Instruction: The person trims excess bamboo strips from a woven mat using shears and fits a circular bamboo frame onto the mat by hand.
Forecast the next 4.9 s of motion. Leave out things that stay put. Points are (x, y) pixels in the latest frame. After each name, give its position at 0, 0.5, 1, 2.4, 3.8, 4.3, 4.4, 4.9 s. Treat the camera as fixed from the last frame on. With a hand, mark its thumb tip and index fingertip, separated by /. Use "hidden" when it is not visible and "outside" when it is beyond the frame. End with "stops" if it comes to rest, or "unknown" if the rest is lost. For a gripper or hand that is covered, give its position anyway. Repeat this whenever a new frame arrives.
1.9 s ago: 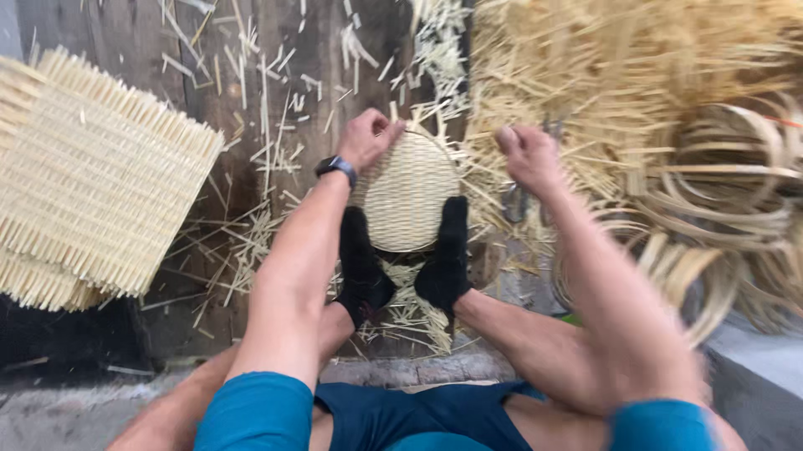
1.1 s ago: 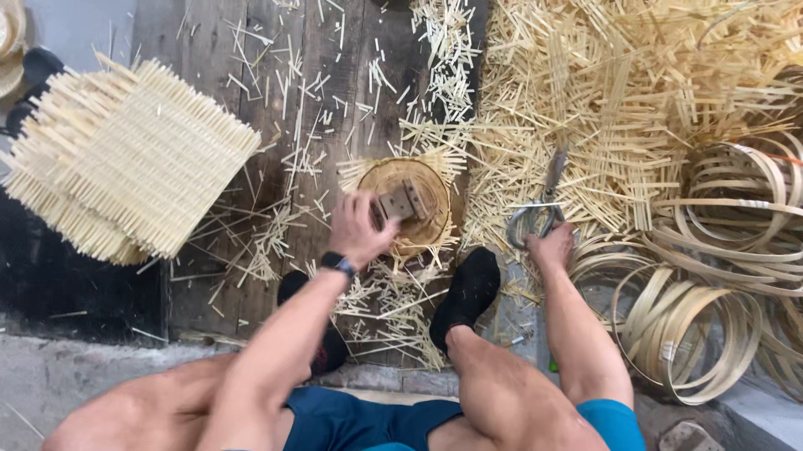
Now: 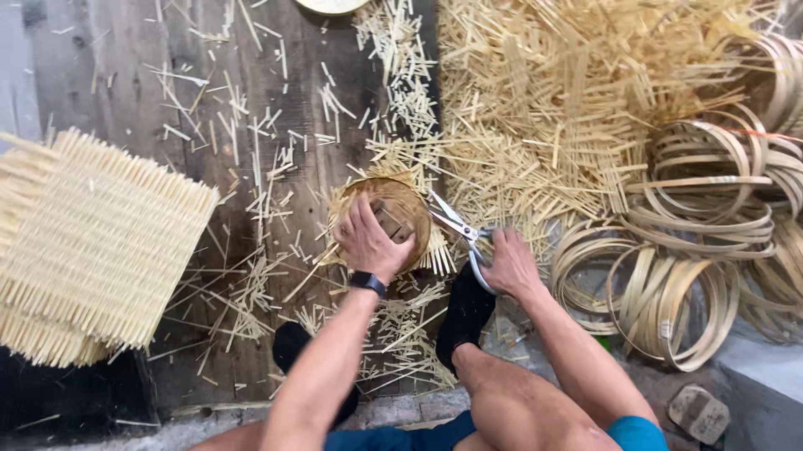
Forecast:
large metal shears: (467, 234) (453, 213) (446, 213) (444, 216) (448, 211) (455, 206) (451, 206) (445, 212)
round wooden mold with handle: (385, 223) (393, 237) (398, 245) (390, 237) (389, 239) stops
round woven bamboo tray with rim: (385, 223) (393, 237) (397, 245) (388, 236) (387, 238) stops
left hand: (415, 237)/(371, 187) (412, 251)/(379, 201) (408, 272)/(402, 213) (421, 243)/(379, 205) (410, 265)/(399, 209) (406, 281)/(413, 226) (407, 288)/(421, 237) (418, 263)/(399, 215)
right hand: (471, 254)/(490, 233) (462, 226)/(484, 207) (466, 217)/(481, 205) (453, 215)/(473, 205) (484, 217)/(490, 213) (468, 214)/(476, 199) (462, 213)/(469, 199) (459, 223)/(480, 207)

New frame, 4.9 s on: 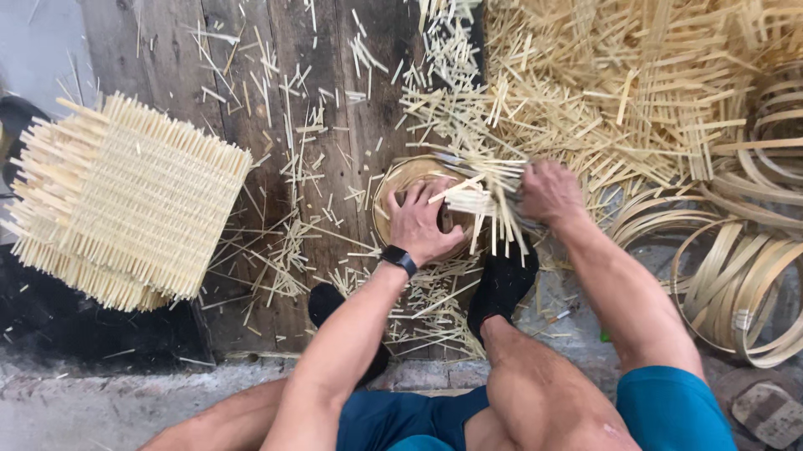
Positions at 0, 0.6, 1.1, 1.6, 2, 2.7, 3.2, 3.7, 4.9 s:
large metal shears: (494, 177) (503, 178) (564, 158) (557, 240) (609, 108) (558, 155) stops
round woven bamboo tray with rim: (424, 205) (420, 211) (423, 208) (414, 198) (435, 190) (441, 193) (434, 202) (436, 204) (424, 178)
left hand: (459, 228)/(441, 178) (444, 248)/(455, 201) (460, 231)/(459, 213) (453, 196)/(415, 160) (431, 147)/(399, 117) (450, 133)/(440, 132) (396, 139)/(396, 138) (395, 197)/(386, 194) (400, 199)/(410, 174)
right hand: (508, 189)/(534, 172) (517, 188)/(531, 174) (559, 148)/(557, 156) (558, 249)/(577, 247) (604, 111)/(635, 119) (483, 177)/(490, 180) (482, 196)/(496, 193) (484, 205)/(488, 206) (463, 201)/(449, 193)

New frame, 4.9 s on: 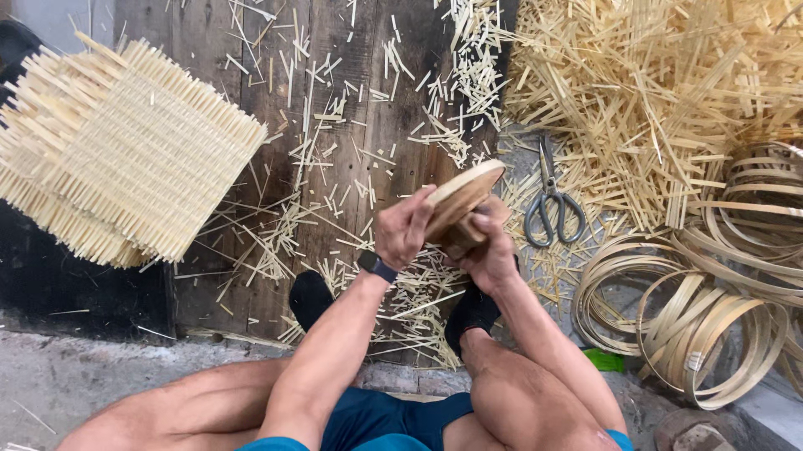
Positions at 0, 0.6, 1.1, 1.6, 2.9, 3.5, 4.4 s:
round wooden mold with handle: (462, 204) (516, 232) (475, 209) (427, 183) hidden hidden hidden
round woven bamboo tray with rim: (459, 190) (415, 198) (430, 66) outside stops
square woven bamboo mat: (161, 150) (161, 150) (161, 150) (131, 130) (435, 180) (438, 181) (439, 174)
left hand: (422, 206)/(431, 184) (369, 196)/(373, 196) (453, 195)/(461, 199) (228, 159)/(194, 123) (378, 189)/(348, 157) (379, 184)/(369, 168) (339, 162)/(312, 145)
right hand: (480, 220)/(461, 210) (552, 248)/(527, 227) (516, 224)/(495, 201) (485, 223)/(472, 224) (486, 206)/(489, 198) (556, 219)/(575, 208) (707, 382)/(718, 376)

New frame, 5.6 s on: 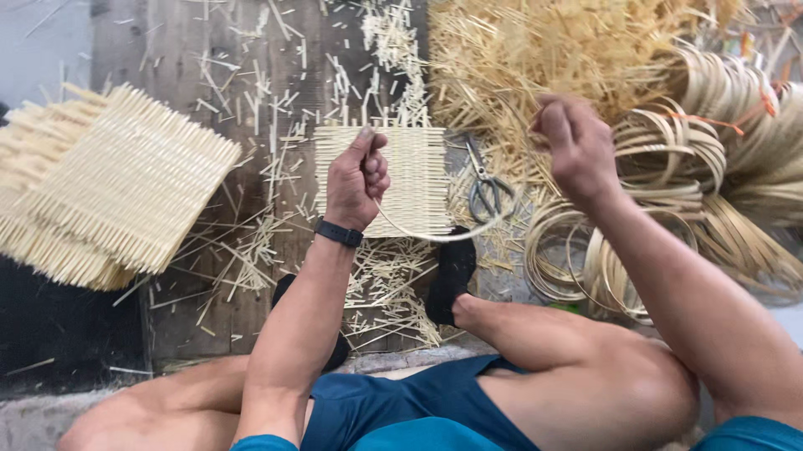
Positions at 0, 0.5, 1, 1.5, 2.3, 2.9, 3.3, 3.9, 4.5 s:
square woven bamboo mat: (383, 179) (383, 179) (383, 179) (383, 179) (383, 179) (383, 179) (383, 179) (383, 179) (406, 166)
circular bamboo hoop: (445, 163) (402, 150) (395, 154) (396, 162) (383, 180) (387, 181) (390, 189) (389, 194) (406, 179)
left hand: (364, 130)/(381, 143) (322, 137)/(333, 150) (313, 140)/(335, 150) (328, 174)/(342, 168) (338, 185)/(331, 178) (338, 183)/(331, 172) (342, 191)/(335, 186) (341, 195)/(335, 189) (397, 130)/(395, 128)
right hand: (547, 105)/(537, 102) (487, 138)/(462, 148) (477, 170)/(448, 179) (460, 174)/(449, 171) (431, 179)/(435, 176) (435, 183)/(440, 176) (436, 182)/(443, 178) (434, 192)/(437, 187) (376, 223)/(377, 185)

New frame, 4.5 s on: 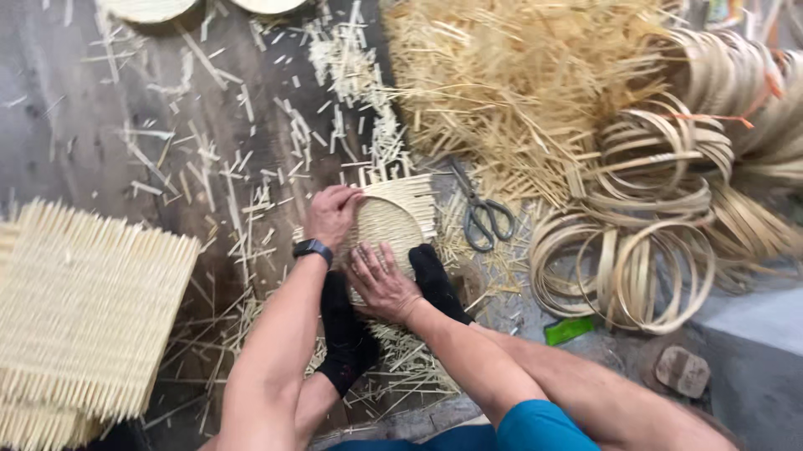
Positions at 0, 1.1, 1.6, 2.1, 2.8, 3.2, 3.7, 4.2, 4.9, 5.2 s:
large metal shears: (481, 210) (481, 210) (481, 210) (481, 210) (471, 257) (431, 240) (436, 242) (435, 236) (425, 229) (433, 233)
square woven bamboo mat: (376, 236) (371, 255) (372, 259) (366, 261) (370, 256) (376, 260) (378, 263) (375, 268) (379, 262) (379, 263)
circular bamboo hoop: (380, 248) (371, 255) (370, 260) (365, 265) (370, 256) (376, 260) (379, 263) (376, 268) (380, 262) (380, 263)
left hand: (360, 195)/(358, 191) (360, 197)/(357, 198) (364, 213)/(353, 204) (358, 307)/(379, 296) (398, 274)/(374, 232) (412, 278)/(365, 229) (399, 301)/(392, 238) (402, 299)/(392, 239) (414, 280)/(391, 232) (411, 293)/(403, 241)
right hand: (355, 301)/(348, 261) (380, 197)/(386, 211) (494, 186)/(482, 198) (489, 253)/(494, 242) (472, 284)/(481, 270) (440, 256)/(461, 234) (449, 242)/(461, 234) (456, 233)/(465, 231) (438, 240)/(455, 224) (449, 242)/(462, 219)

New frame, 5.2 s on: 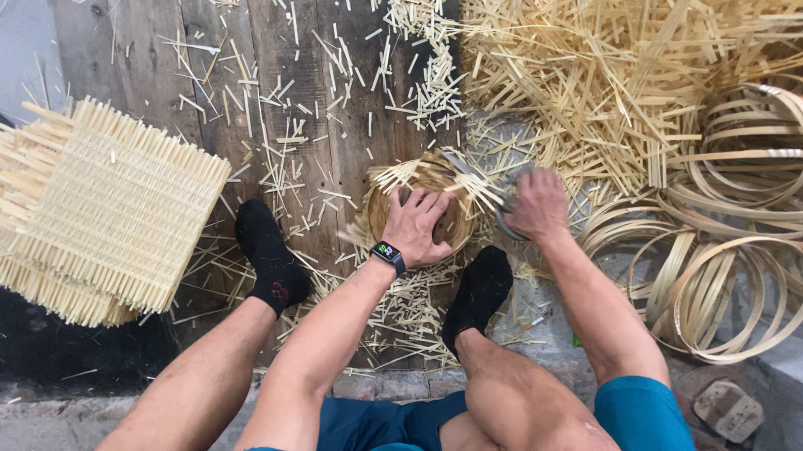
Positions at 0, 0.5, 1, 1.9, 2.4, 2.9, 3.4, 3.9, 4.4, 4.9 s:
large metal shears: (489, 188) (475, 177) (484, 190) (492, 194) (501, 194) (499, 179) (553, 176) (574, 179) stops
round wooden mold with handle: (422, 210) (421, 215) (415, 207) (416, 210) (413, 217) (412, 218) (414, 221) (431, 230) (430, 232) (423, 227)
square woven bamboo mat: (422, 210) (421, 215) (415, 207) (416, 210) (413, 217) (412, 218) (414, 221) (431, 230) (430, 232) (423, 227)
circular bamboo hoop: (422, 210) (421, 215) (415, 207) (416, 210) (413, 217) (412, 218) (414, 221) (431, 230) (430, 232) (423, 227)
left hand: (448, 248)/(450, 192) (439, 251)/(453, 213) (442, 225)/(404, 175) (430, 246)/(432, 185) (453, 223)/(417, 174) (438, 246)/(444, 202) (440, 225)/(445, 202) (438, 171)/(428, 170) (435, 176)/(426, 173) (379, 211)/(372, 209)
right hand: (505, 201)/(526, 177) (504, 192)/(512, 179) (519, 183)/(520, 180) (512, 195)/(526, 201) (512, 193)/(527, 189) (518, 200)/(532, 189) (541, 199)/(553, 197) (470, 199)/(475, 201) (474, 201)/(475, 206) (468, 217)/(473, 214)

